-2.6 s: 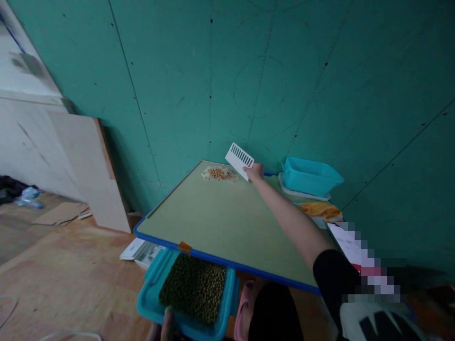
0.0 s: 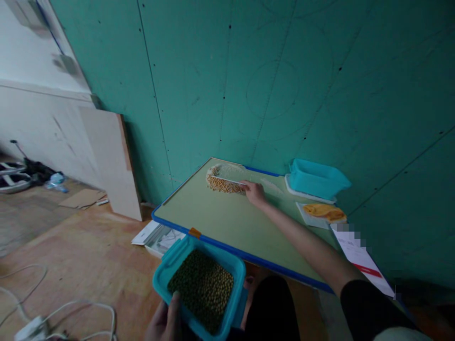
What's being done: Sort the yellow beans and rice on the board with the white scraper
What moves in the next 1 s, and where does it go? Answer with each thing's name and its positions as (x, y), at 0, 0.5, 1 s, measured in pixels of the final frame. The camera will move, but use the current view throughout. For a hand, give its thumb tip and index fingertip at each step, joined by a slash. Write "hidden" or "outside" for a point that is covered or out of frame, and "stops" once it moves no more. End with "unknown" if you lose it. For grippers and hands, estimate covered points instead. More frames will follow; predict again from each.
white slotted scraper: (229, 181) (228, 187) (229, 195)
pile of yellow beans and rice: (223, 185) (221, 190) (219, 196)
right hand: (241, 185)/(237, 183) (243, 192)/(237, 189) (247, 200)/(238, 195)

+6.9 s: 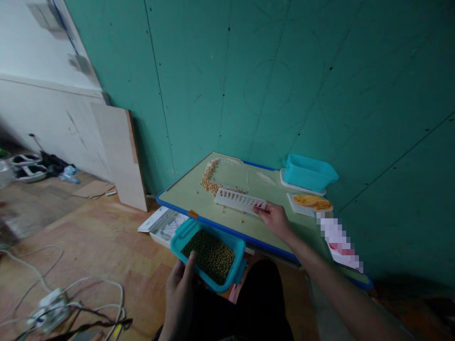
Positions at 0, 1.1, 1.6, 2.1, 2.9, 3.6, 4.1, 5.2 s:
white slotted scraper: (240, 202) (240, 233) (235, 197) (229, 198) (225, 224) (259, 218) (213, 231) (209, 184)
teal container of green and yellow beans: (208, 255) (209, 254) (199, 248) stops
left hand: (198, 255)/(199, 252) (198, 257)/(199, 252) (189, 250)/(189, 249) (189, 251)/(188, 253) (190, 250)/(192, 255) (190, 251)/(192, 255) (187, 250)/(191, 255) (185, 249)/(188, 255)
right hand: (253, 209)/(249, 206) (259, 248)/(251, 244) (247, 204)/(245, 205) (241, 204)/(238, 204) (250, 230)/(241, 227) (275, 232)/(268, 228) (237, 242)/(225, 236) (219, 191)/(218, 190)

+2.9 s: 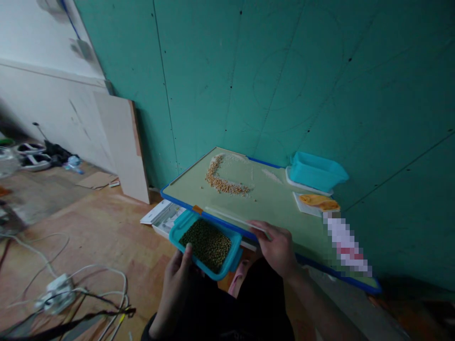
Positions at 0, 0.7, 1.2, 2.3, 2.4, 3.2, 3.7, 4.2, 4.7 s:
white slotted scraper: (231, 221) (266, 216) (219, 228) (214, 180) (212, 180) (211, 205) (246, 176) (228, 175) (226, 178)
teal container of green and yellow beans: (206, 243) (205, 243) (204, 244) (204, 243) (202, 243) (193, 236) (205, 243) stops
left hand: (195, 246)/(196, 250) (195, 247)/(196, 251) (191, 245)/(195, 250) (189, 244)/(192, 250) (187, 244)/(191, 248) (179, 236)/(182, 243) (192, 244)/(193, 250) (198, 243)/(199, 249) (196, 246)/(195, 257)
right hand: (256, 228)/(248, 224) (282, 231)/(275, 227) (244, 241)/(231, 234) (224, 187)/(223, 186) (223, 187)/(221, 186) (223, 212)/(220, 212) (255, 184)/(257, 184) (239, 180)/(239, 179) (236, 183)/(236, 182)

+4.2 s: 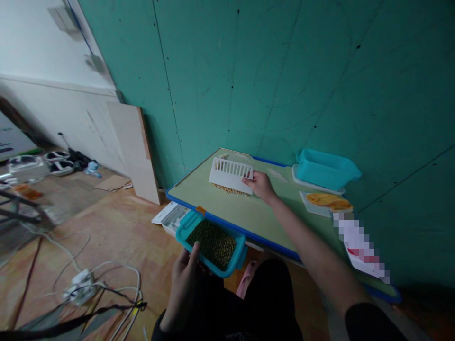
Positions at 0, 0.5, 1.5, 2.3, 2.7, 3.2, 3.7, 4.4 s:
white slotted scraper: (231, 175) (230, 178) (222, 183) (225, 187) (249, 198) (238, 223) (227, 198) (246, 179)
right hand: (242, 179)/(242, 179) (240, 183)/(240, 182) (233, 188)/(232, 186) (237, 194)/(235, 192) (261, 207)/(261, 210) (256, 235)/(249, 233) (242, 206)/(237, 203) (257, 186)/(256, 186)

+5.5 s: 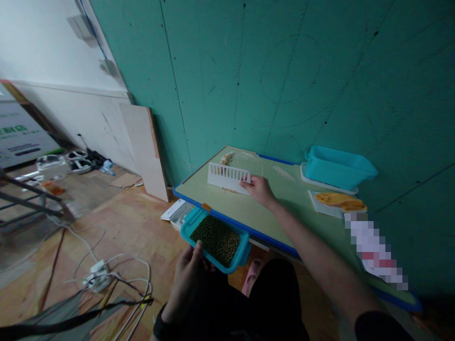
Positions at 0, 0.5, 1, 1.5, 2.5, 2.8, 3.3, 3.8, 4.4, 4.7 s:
white slotted scraper: (229, 178) (225, 182) (222, 185) (222, 187) (254, 212) (246, 203) (232, 200) (264, 179) (277, 186) (276, 187)
pile of yellow beans and rice: (225, 165) (227, 180) stops
right hand: (240, 183)/(240, 183) (236, 187)/(235, 184) (234, 190)/(232, 187) (234, 192)/(232, 190) (269, 223)/(264, 221) (261, 214)/(256, 213) (245, 208)/(242, 208) (277, 187)/(275, 187) (290, 194)/(289, 197) (289, 194)/(288, 198)

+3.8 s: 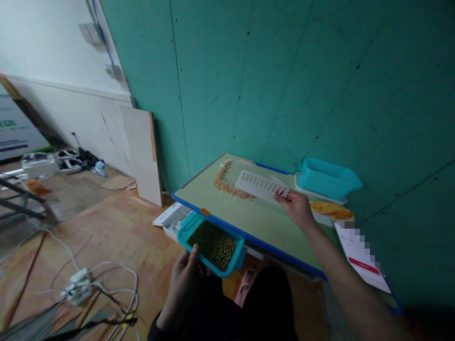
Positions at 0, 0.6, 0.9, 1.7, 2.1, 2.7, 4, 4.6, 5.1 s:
white slotted scraper: (262, 187) (274, 194) (273, 195) (264, 198) (261, 200) (257, 202) (267, 217) (255, 210) (255, 209)
right hand: (274, 195)/(272, 195) (286, 202)/(285, 205) (285, 202)/(284, 206) (277, 205)/(275, 207) (273, 207)/(271, 207) (269, 210)/(267, 207) (281, 227)/(276, 226) (268, 222)/(264, 222) (270, 219)/(266, 218)

